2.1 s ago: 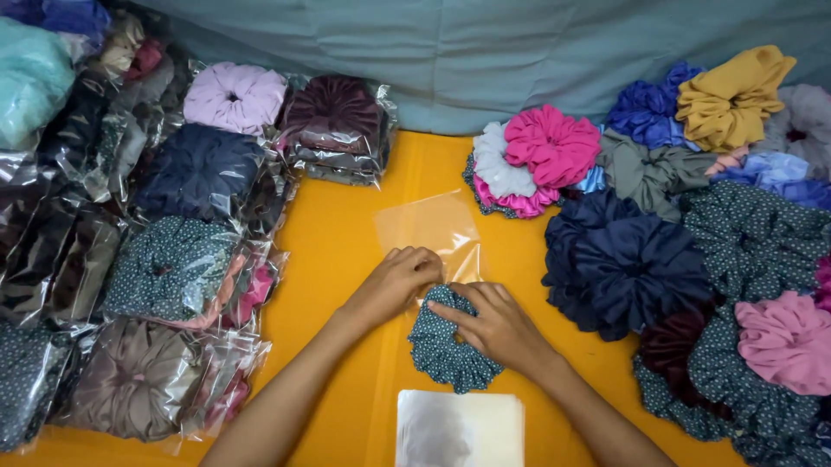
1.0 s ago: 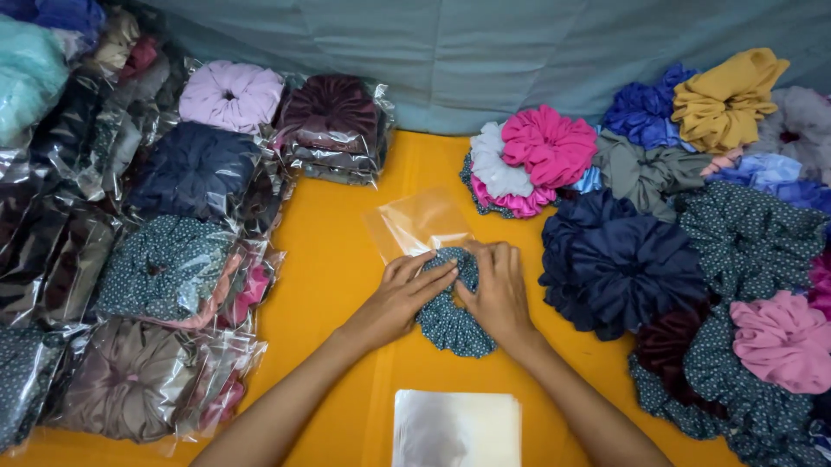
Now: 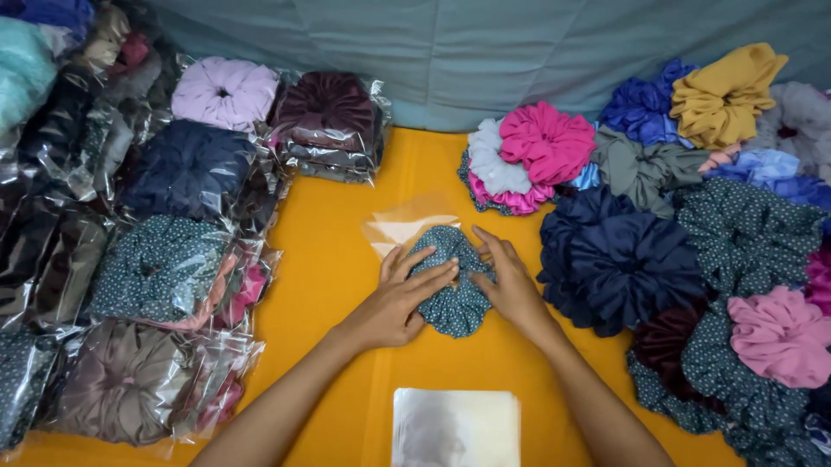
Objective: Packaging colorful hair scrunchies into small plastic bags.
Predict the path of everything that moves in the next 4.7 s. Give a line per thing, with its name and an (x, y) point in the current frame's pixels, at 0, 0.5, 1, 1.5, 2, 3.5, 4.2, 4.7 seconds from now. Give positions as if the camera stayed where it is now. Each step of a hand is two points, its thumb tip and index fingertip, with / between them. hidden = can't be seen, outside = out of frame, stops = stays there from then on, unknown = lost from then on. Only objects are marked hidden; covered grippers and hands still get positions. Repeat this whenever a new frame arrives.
teal polka-dot scrunchie: (451, 280) (444, 271) (441, 270) (439, 261) (438, 254) stops
clear plastic bag: (425, 244) (425, 242) (425, 244) (433, 251) stops
left hand: (413, 314)/(458, 269) (411, 315)/(458, 273) (415, 317)/(458, 271) (413, 320)/(461, 279) (408, 317)/(463, 279) (436, 293)/(444, 262) (443, 365)/(439, 331) (451, 375)/(445, 324)
right hand: (474, 276)/(476, 226) (464, 264)/(479, 252) (446, 309)/(439, 282) (420, 298)/(430, 279) (423, 293)/(415, 260) (416, 294)/(405, 257) (421, 285)/(414, 243) (402, 277)/(396, 235)

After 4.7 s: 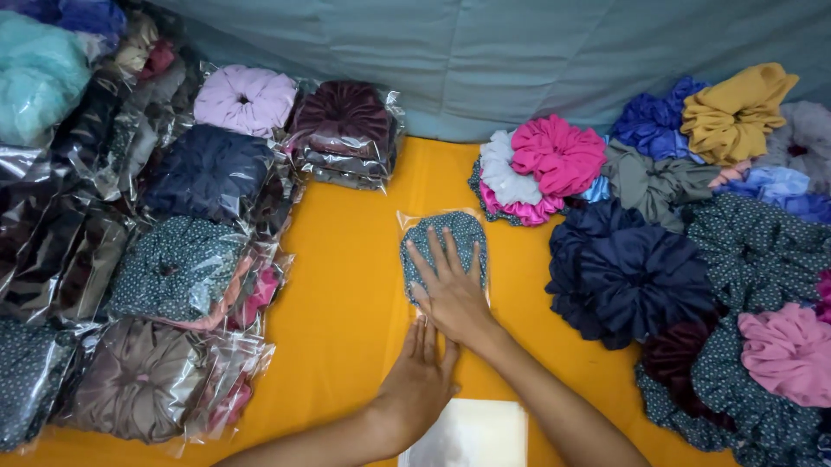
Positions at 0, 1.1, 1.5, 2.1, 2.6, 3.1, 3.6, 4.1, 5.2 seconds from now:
left hand: (459, 384)/(455, 333) (456, 384)/(453, 336) (446, 378)/(452, 336) (455, 383)/(453, 337) (467, 360)/(471, 337) (476, 225)/(481, 223) (467, 242)/(480, 234) (460, 237)/(486, 223) (476, 269)/(486, 248)
right hand: (413, 285)/(409, 243) (417, 272)/(425, 252) (414, 269)/(412, 229) (411, 261)/(413, 225) (414, 261)/(415, 223) (414, 269)/(423, 245) (436, 292)/(458, 257) (414, 315)/(415, 279) (416, 303)/(413, 277)

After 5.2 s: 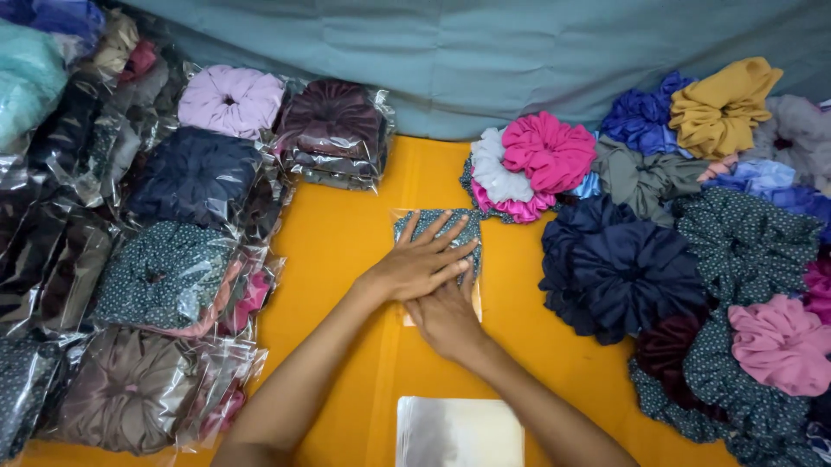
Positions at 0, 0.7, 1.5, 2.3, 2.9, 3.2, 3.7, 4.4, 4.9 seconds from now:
clear plastic bag: (438, 265) (440, 267) (442, 267) (442, 268) (441, 251) stops
left hand: (467, 267)/(476, 245) (462, 272)/(481, 250) (460, 279)/(482, 263) (463, 288)/(483, 267) (449, 295)/(440, 290) (431, 290)/(424, 295) (422, 290)/(418, 287) (418, 283)/(405, 276) (419, 292)/(419, 279)
right hand: (407, 302)/(404, 276) (426, 330)/(436, 287) (491, 293)/(493, 273) (487, 304)/(479, 302) (487, 282)/(486, 278) (484, 281)/(484, 276) (492, 276)/(502, 264) (494, 275)/(483, 272) (488, 296)/(482, 265)

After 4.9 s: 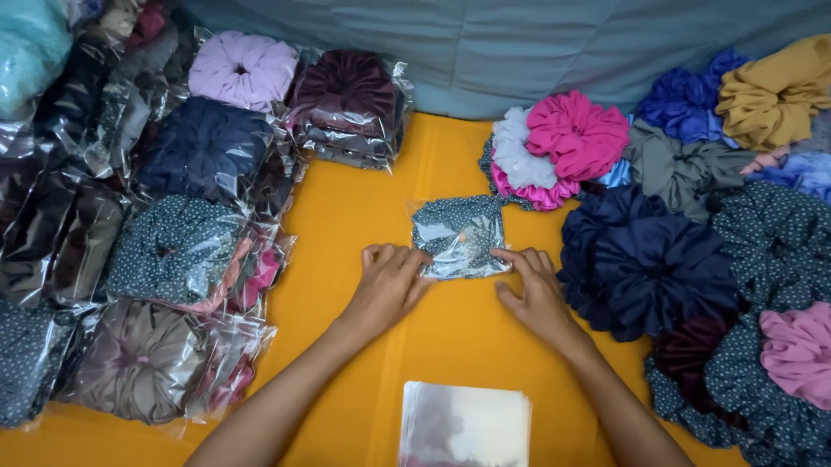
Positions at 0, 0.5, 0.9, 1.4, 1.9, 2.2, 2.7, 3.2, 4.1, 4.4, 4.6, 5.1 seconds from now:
teal polka-dot scrunchie: (460, 236) (462, 239) (462, 273) (456, 279) stops
clear plastic bag: (460, 237) (462, 240) (462, 273) (455, 279) stops
left hand: (428, 280)/(430, 267) (421, 278)/(430, 266) (422, 248)/(417, 236) (417, 252)/(408, 244) (461, 273)/(454, 235) (463, 274)/(453, 236) (460, 275)/(452, 236) (462, 275)/(453, 238) (461, 276)/(454, 250) (458, 277)/(454, 256) stops
right hand: (499, 287)/(495, 255) (507, 271)/(500, 249) (506, 245)/(508, 229) (490, 250)/(496, 226) (485, 250)/(486, 227) (486, 248)/(488, 230) (469, 280)/(468, 241) stops

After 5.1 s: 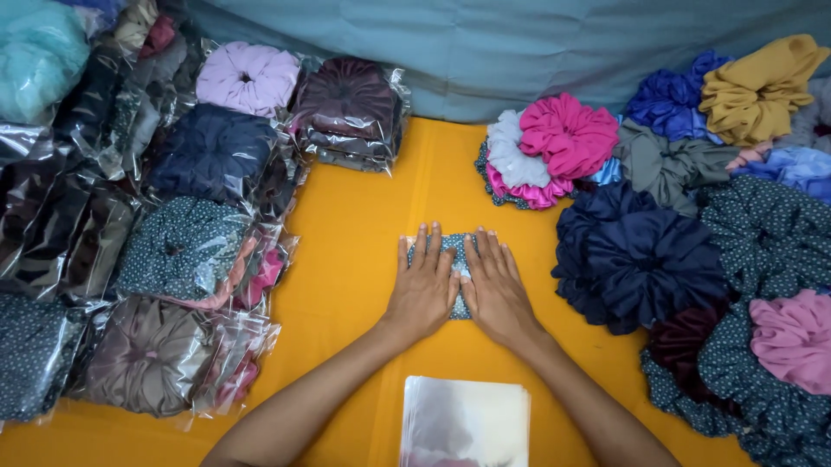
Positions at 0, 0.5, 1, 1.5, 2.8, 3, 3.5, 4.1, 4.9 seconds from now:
teal polka-dot scrunchie: (454, 276) (454, 278) (448, 277) (413, 257) (334, 209) (334, 209) (336, 210) (343, 207) (343, 207)
clear plastic bag: (454, 276) (454, 278) (448, 277) (413, 257) (334, 209) (334, 209) (336, 210) (344, 207) (344, 207)
hot pink scrunchie: (569, 135) (569, 135) (569, 135) (569, 135) (569, 135) (569, 135) (569, 135) (568, 132) (467, 256)
left hand: (458, 272)/(454, 254) (459, 274)/(454, 256) (451, 278)/(450, 252) (402, 310)/(406, 273) (342, 260)/(321, 224) (341, 259)/(321, 224) (353, 262)/(333, 223) (496, 257)/(509, 221) (441, 210)/(439, 197)
right hand: (465, 280)/(465, 239) (465, 282)/(464, 245) (465, 314)/(460, 257) (429, 293)/(428, 237) (344, 246)/(352, 199) (343, 244)/(351, 197) (428, 201)/(424, 176) (542, 160)/(566, 130) (488, 265)/(469, 259)

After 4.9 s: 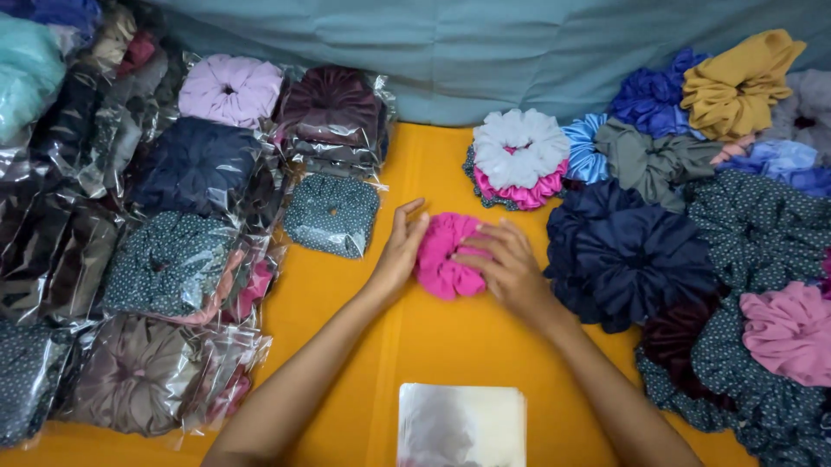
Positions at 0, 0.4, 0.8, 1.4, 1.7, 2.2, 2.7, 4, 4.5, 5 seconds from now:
hot pink scrunchie: (453, 256) (459, 259) (457, 249) (468, 244) (477, 241) (475, 244) (472, 244) (464, 252) stops
left hand: (426, 212)/(424, 199) (436, 243)/(437, 211) (424, 242)/(435, 214) (434, 253)/(432, 242) (440, 261)/(443, 254) (445, 263)/(445, 259) (452, 263)/(444, 256) (444, 275)/(434, 263) (439, 270)/(450, 249) (446, 254)/(459, 238)
right hand: (474, 263)/(455, 258) (490, 267)/(461, 263) (464, 283)/(463, 267) (466, 281)/(465, 274) (463, 284)/(465, 261) (479, 271)/(481, 274) (479, 276)/(474, 271) (473, 286)/(466, 266) (471, 286)/(468, 282) (472, 270)/(462, 262)

